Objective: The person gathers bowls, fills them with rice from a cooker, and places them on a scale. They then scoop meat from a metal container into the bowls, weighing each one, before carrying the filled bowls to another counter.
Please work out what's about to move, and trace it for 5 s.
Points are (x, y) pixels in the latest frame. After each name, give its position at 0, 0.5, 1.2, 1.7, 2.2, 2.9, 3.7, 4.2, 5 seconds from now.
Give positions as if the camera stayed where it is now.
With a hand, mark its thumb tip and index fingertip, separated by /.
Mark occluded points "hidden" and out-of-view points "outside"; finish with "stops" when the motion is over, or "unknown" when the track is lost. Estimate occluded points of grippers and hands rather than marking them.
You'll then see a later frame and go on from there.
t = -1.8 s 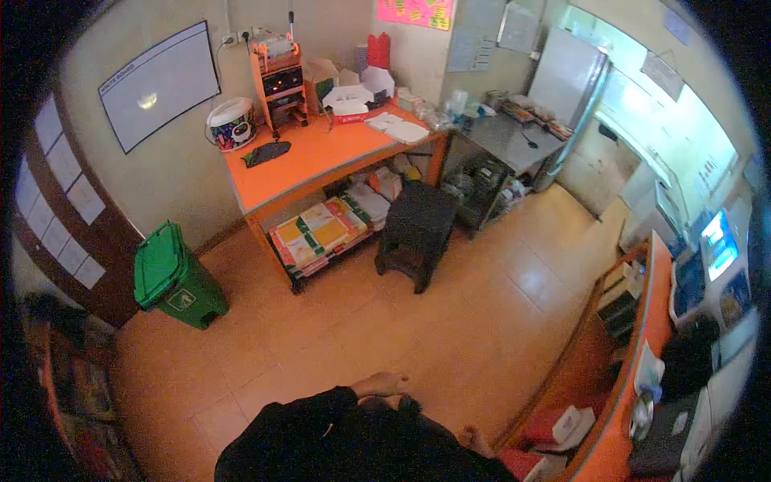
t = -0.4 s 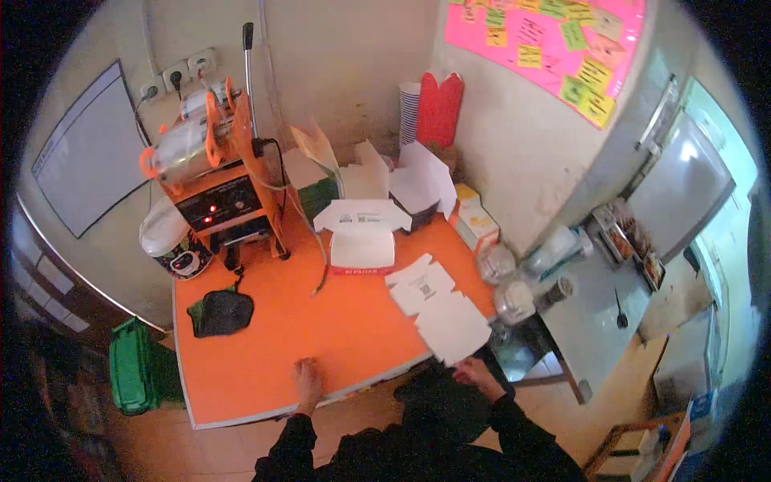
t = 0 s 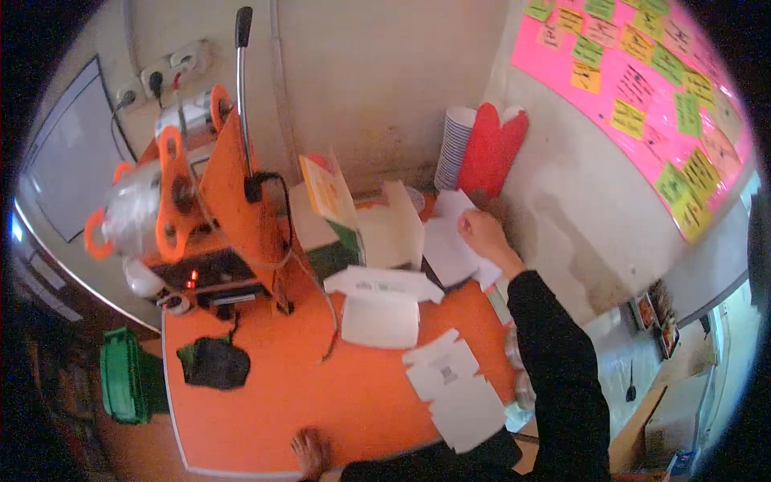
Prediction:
white paper bowl with blue stripes: hidden hidden (410, 259) (325, 359) (315, 379) outside outside hidden hidden
translucent plastic bowl insert: (412, 200) (412, 200) (412, 200) (412, 200) (412, 166) outside hidden hidden hidden
left hand: (323, 442)/(310, 433) (319, 394)/(306, 383) (330, 350)/(315, 332) (346, 363)/(343, 344) (325, 376)/(327, 375) outside outside unknown
right hand: (463, 226)/(467, 223) (460, 127)/(460, 120) (418, 250)/(406, 242) (409, 179)/(409, 173) (410, 175)/(411, 175) outside unknown

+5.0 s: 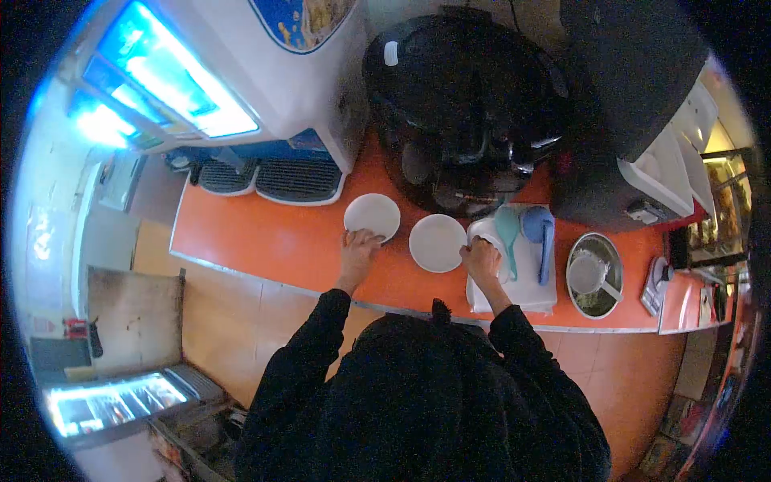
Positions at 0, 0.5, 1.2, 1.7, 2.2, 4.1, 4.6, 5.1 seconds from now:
white paper bowl with blue stripes: (437, 242) (439, 244) (379, 283) (381, 275) stops
translucent plastic bowl insert: (485, 251) (492, 255) (500, 262) stops
black rice cooker lid: (464, 90) (464, 90) (464, 90) (464, 90) (464, 83) hidden outside outside
blue plastic rice scoop: (538, 228) (538, 228) (538, 228) (538, 228) (538, 228) (538, 228) (538, 228) (592, 175)
left hand: (378, 246)/(381, 230) (419, 273)/(431, 268) (365, 306)/(379, 285) (374, 290)/(377, 260) (383, 252)/(379, 223) unknown
right hand: (467, 249)/(474, 248) (471, 249)/(477, 253) (489, 186)/(505, 158) (501, 185)/(517, 144) (501, 179)/(504, 179) unknown

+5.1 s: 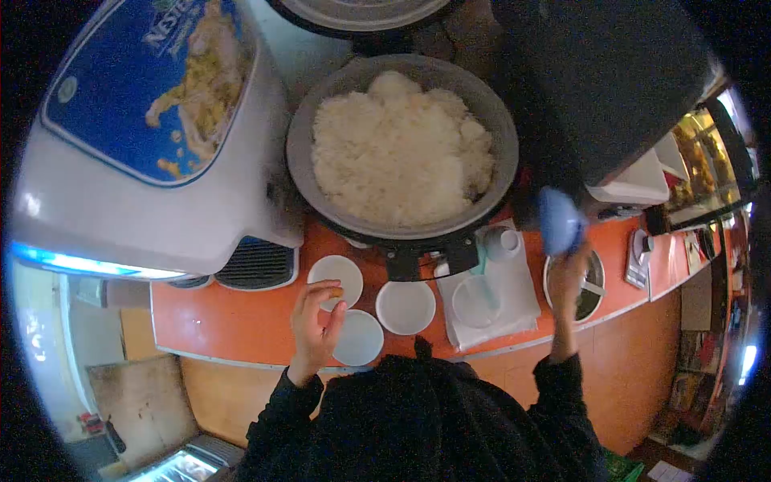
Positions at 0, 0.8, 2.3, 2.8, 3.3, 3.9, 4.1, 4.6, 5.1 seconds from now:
blue plastic rice scoop: (559, 221) (347, 159) (338, 274) (341, 275) (327, 283) (343, 112) (340, 95) (330, 147) (374, 187)
left hand: (343, 304)/(336, 287) (358, 291)/(315, 232) (319, 301)/(307, 283) (317, 298)/(304, 283) (321, 295)/(312, 281) (342, 281)/(306, 239) (348, 274)/(306, 225) (354, 287)/(312, 228) (361, 287)/(314, 228)
right hand: (555, 241)/(574, 227) (380, 163)/(379, 146) (363, 276)/(366, 262) (353, 281)/(356, 273) (347, 283)/(344, 269) (382, 111)/(376, 91) (375, 98)/(376, 86) (361, 137)/(359, 131) (403, 198)/(396, 177)

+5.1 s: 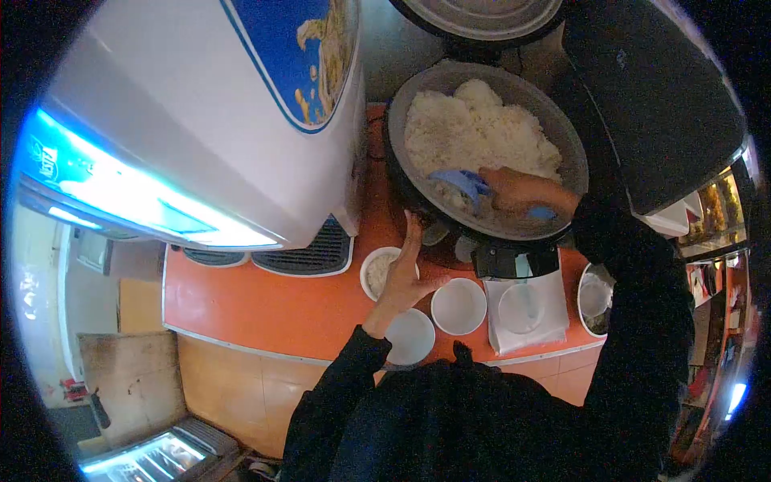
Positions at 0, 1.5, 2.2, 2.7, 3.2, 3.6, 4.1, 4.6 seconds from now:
blue plastic rice scoop: (460, 186) (410, 340) (487, 236) (475, 149) (452, 173) (454, 181) (456, 185) (550, 276)
left hand: (454, 280)/(412, 215) (396, 352)/(386, 331) (388, 346)/(377, 323) (428, 297)/(417, 269) (478, 279)/(439, 227) (472, 281)/(437, 229) (476, 288)/(439, 231) (446, 317)/(442, 298)
right hand: (488, 201)/(480, 180) (440, 332)/(440, 325) (539, 251)/(542, 213) (509, 148)/(507, 137) (482, 178)/(477, 160) (495, 199)/(489, 184) (506, 202)/(503, 197) (568, 328)/(564, 319)

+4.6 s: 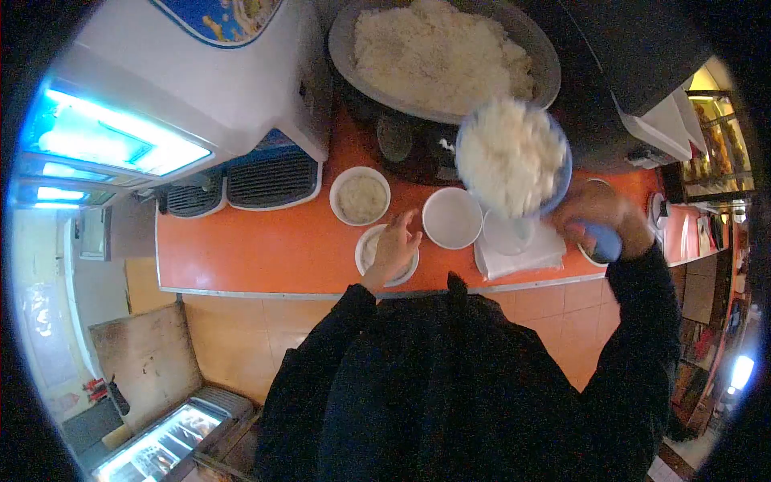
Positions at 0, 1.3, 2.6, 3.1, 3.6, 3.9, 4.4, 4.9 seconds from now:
blue plastic rice scoop: (513, 159) (485, 207) (437, 66) (419, 90) (370, 165) (365, 185) (354, 206) (362, 198)
left hand: (419, 233)/(413, 213) (421, 203)/(415, 189) (325, 213)/(317, 204) (322, 227)/(316, 218) (327, 225)/(322, 216) (338, 222)/(326, 212) (345, 215)/(328, 207) (345, 216)/(331, 206)
right hand: (544, 223)/(540, 214) (531, 221)/(533, 199) (490, 86)/(477, 77) (466, 99)/(454, 89) (413, 163)/(412, 142) (388, 186)/(389, 176) (379, 191)/(379, 184) (383, 189)/(381, 182)

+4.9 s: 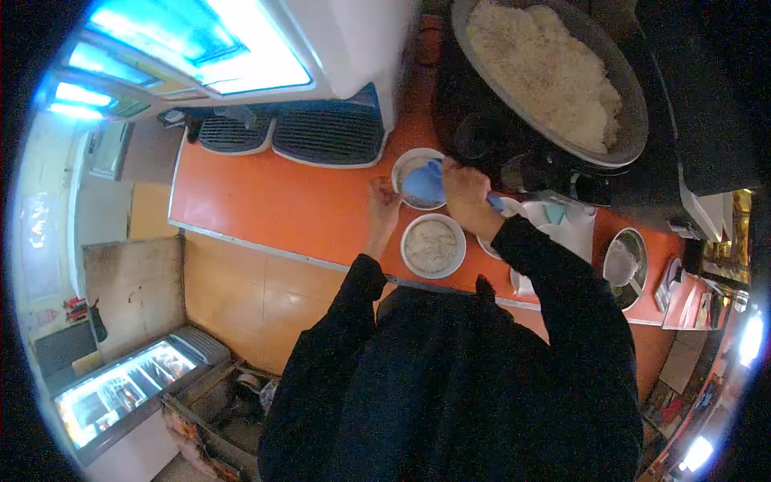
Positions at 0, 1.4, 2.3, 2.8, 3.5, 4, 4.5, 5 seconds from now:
white paper bowl with blue stripes: (500, 229) (500, 229) (500, 229) (500, 229) (500, 229) (500, 229) (500, 229) (506, 254)
translucent plastic bowl insert: (552, 251) (552, 251) (552, 251) (552, 251) (550, 258) (548, 263) (504, 227) (506, 252)
black rice cooker lid: hidden outside (610, 27) (543, 70) stops
blue plastic rice scoop: (425, 182) hidden (709, 165) (664, 163) (590, 48) stops
left hand: (400, 194)/(388, 181) (344, 220)/(337, 213) (361, 225)/(357, 216) (395, 218)/(390, 206) (417, 233)/(415, 210) (462, 238)/(472, 226) (448, 222)/(457, 207) (432, 222)/(452, 214)

